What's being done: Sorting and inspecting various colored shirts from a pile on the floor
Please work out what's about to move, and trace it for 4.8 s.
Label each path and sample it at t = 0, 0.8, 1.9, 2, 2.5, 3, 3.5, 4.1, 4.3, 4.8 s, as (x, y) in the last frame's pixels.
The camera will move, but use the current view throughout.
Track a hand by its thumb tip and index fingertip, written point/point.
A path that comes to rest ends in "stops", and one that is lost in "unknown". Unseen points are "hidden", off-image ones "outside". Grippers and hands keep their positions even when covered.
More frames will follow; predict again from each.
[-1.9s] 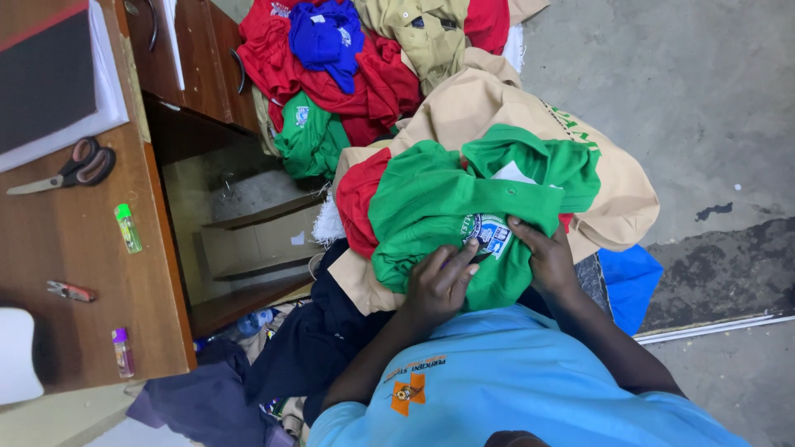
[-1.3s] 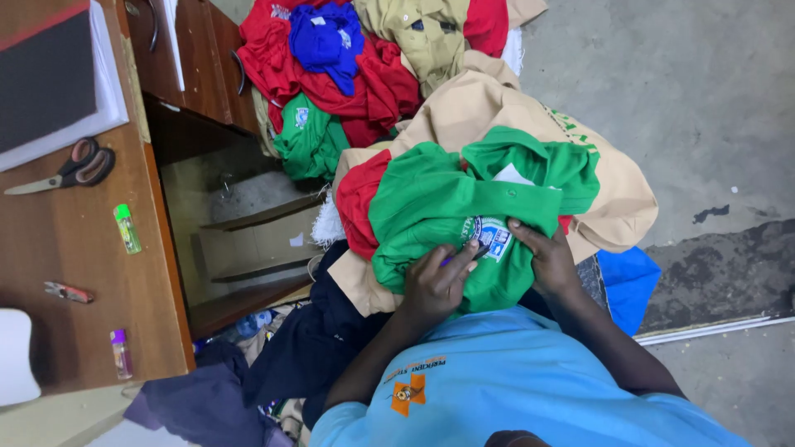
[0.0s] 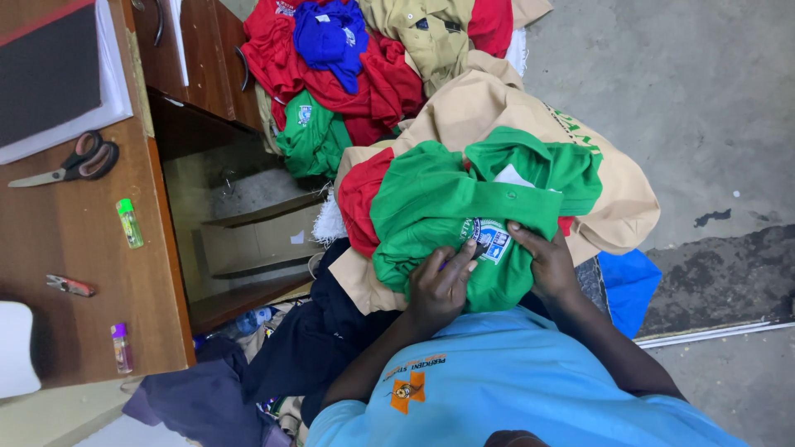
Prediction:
purple thread snips: (472, 253) (472, 254) (461, 254) (462, 256) (457, 251) stops
left hand: (473, 263)/(475, 244) (475, 264)/(478, 246) (464, 264)/(463, 242) (465, 267)/(466, 246) (459, 260)/(462, 242) (457, 261)/(461, 244) (459, 264)/(460, 244) (457, 264)/(461, 244) (452, 262)/(459, 239) (456, 266)/(461, 246)
right hand: (520, 231)/(523, 205) (518, 231)/(521, 203) (525, 210)/(502, 211) (528, 211)/(505, 211) (525, 218)/(504, 216) (521, 222)/(502, 217) stops

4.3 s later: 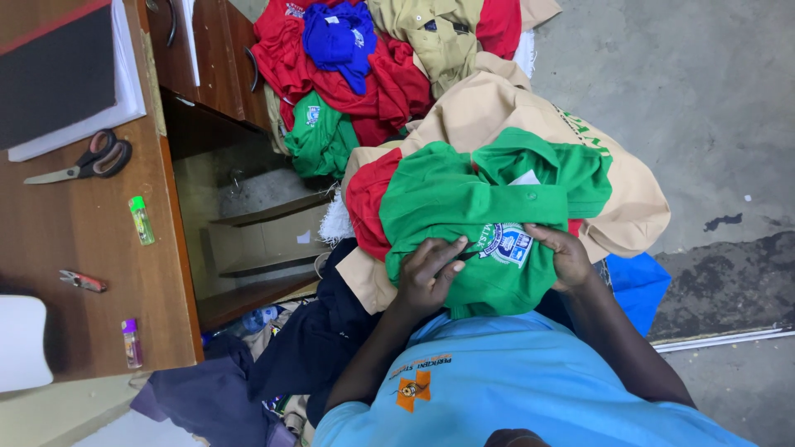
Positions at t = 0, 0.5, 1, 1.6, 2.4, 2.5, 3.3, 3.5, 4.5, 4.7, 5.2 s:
green polo shirt: (491, 214) (493, 216) (493, 215) (494, 214) (492, 218) (496, 204) (478, 207) (476, 175) (530, 168) stops
royal blue polo shirt: (339, 38) (339, 38) (339, 38) (339, 38) (339, 38) (339, 38) (339, 38) (339, 38) (437, 152) (472, 195) (479, 215)
purple thread snips: (461, 251) (464, 254) (465, 251) (458, 257) (417, 230) (419, 229) (433, 223) (356, 108) (363, 199) (366, 239) (426, 256)
left hand: (461, 261)/(467, 239) (464, 266)/(469, 246) (465, 261)/(469, 244) (467, 264)/(471, 241) (434, 213)/(425, 181) (475, 255)/(473, 234) (434, 222)/(451, 201) (370, 108)/(377, 103) (482, 238)/(502, 234) (411, 236)/(424, 224) (442, 257)/(441, 244)
right hand: (526, 225)/(509, 221) (526, 222)/(507, 220) (527, 225)/(511, 223) (530, 233)/(518, 227) (537, 178)/(520, 194) (530, 172)/(507, 190) (583, 178)/(613, 140) (440, 193)/(437, 166) (461, 172)/(465, 146) (513, 182)/(506, 176) (569, 231)/(540, 205)

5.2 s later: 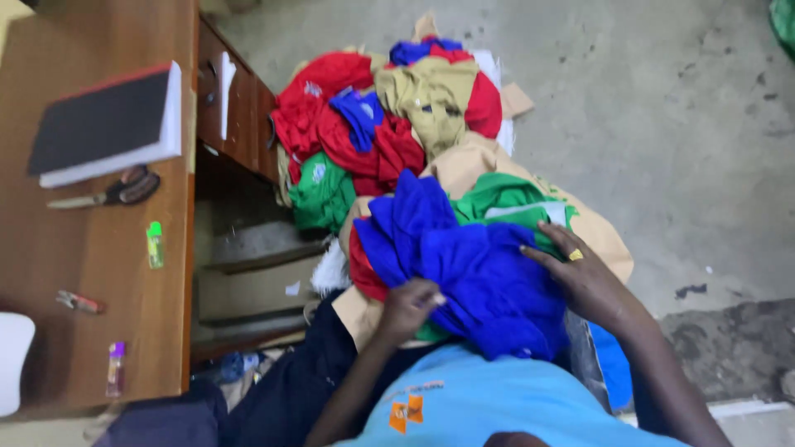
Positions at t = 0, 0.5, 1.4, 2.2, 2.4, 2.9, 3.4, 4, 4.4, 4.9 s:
royal blue polo shirt: (470, 273) (409, 269) (442, 247) (449, 255) (454, 250) (444, 257) (445, 257) (445, 258) (441, 253) (445, 252)
purple thread snips: (422, 302) (342, 279) (441, 285) (448, 284) (450, 284) (454, 284) (454, 282) (452, 278) (465, 278) (473, 285)
left hand: (438, 303)/(436, 291) (393, 225)/(384, 228) (461, 285)/(455, 263) (400, 261)/(403, 258) (375, 248)/(361, 231) (459, 294)/(451, 270) (456, 291)/(456, 272) (454, 285)/(451, 266) (468, 290)/(459, 266) (474, 296)/(470, 279)
right hand: (549, 281)/(522, 256) (473, 325)/(480, 330) (495, 282)/(487, 269) (515, 286)/(505, 274) (517, 291)/(510, 277) (506, 293)/(490, 276) (507, 295)/(494, 276) (502, 306)/(489, 282) (501, 284)/(495, 265) (496, 266)/(496, 255)

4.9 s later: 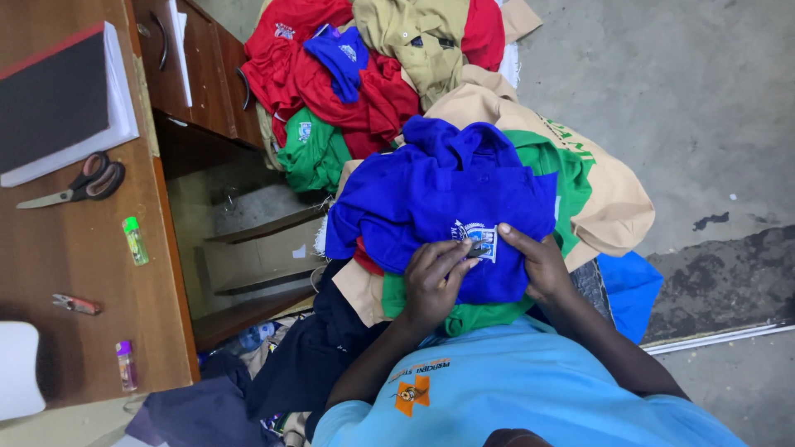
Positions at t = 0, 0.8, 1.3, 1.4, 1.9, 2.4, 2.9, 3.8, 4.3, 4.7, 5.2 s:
right hand: (499, 224)/(499, 211) (497, 223)/(499, 211) (494, 239)/(498, 219) (497, 241)/(500, 220) (496, 237)/(500, 214) (505, 221)/(509, 208) (501, 222)/(505, 210) (505, 222)/(511, 208) stops

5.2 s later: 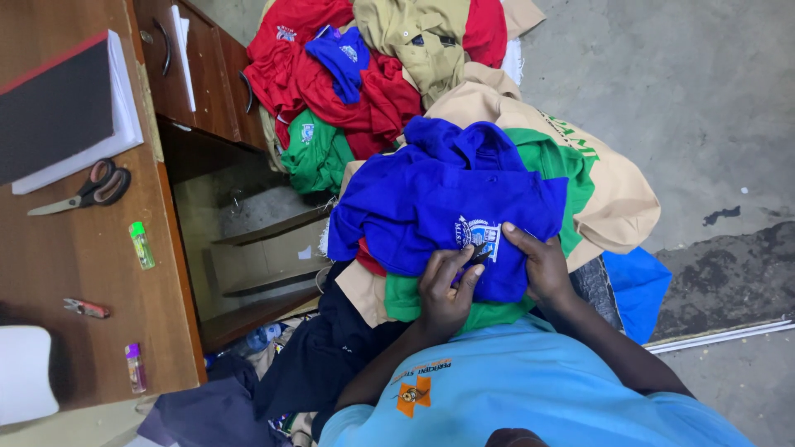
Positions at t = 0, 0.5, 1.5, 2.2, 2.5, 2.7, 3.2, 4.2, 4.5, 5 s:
right hand: (507, 221)/(511, 207) (508, 219)/(509, 210) (512, 224)/(509, 215) (517, 227)/(516, 220) stops

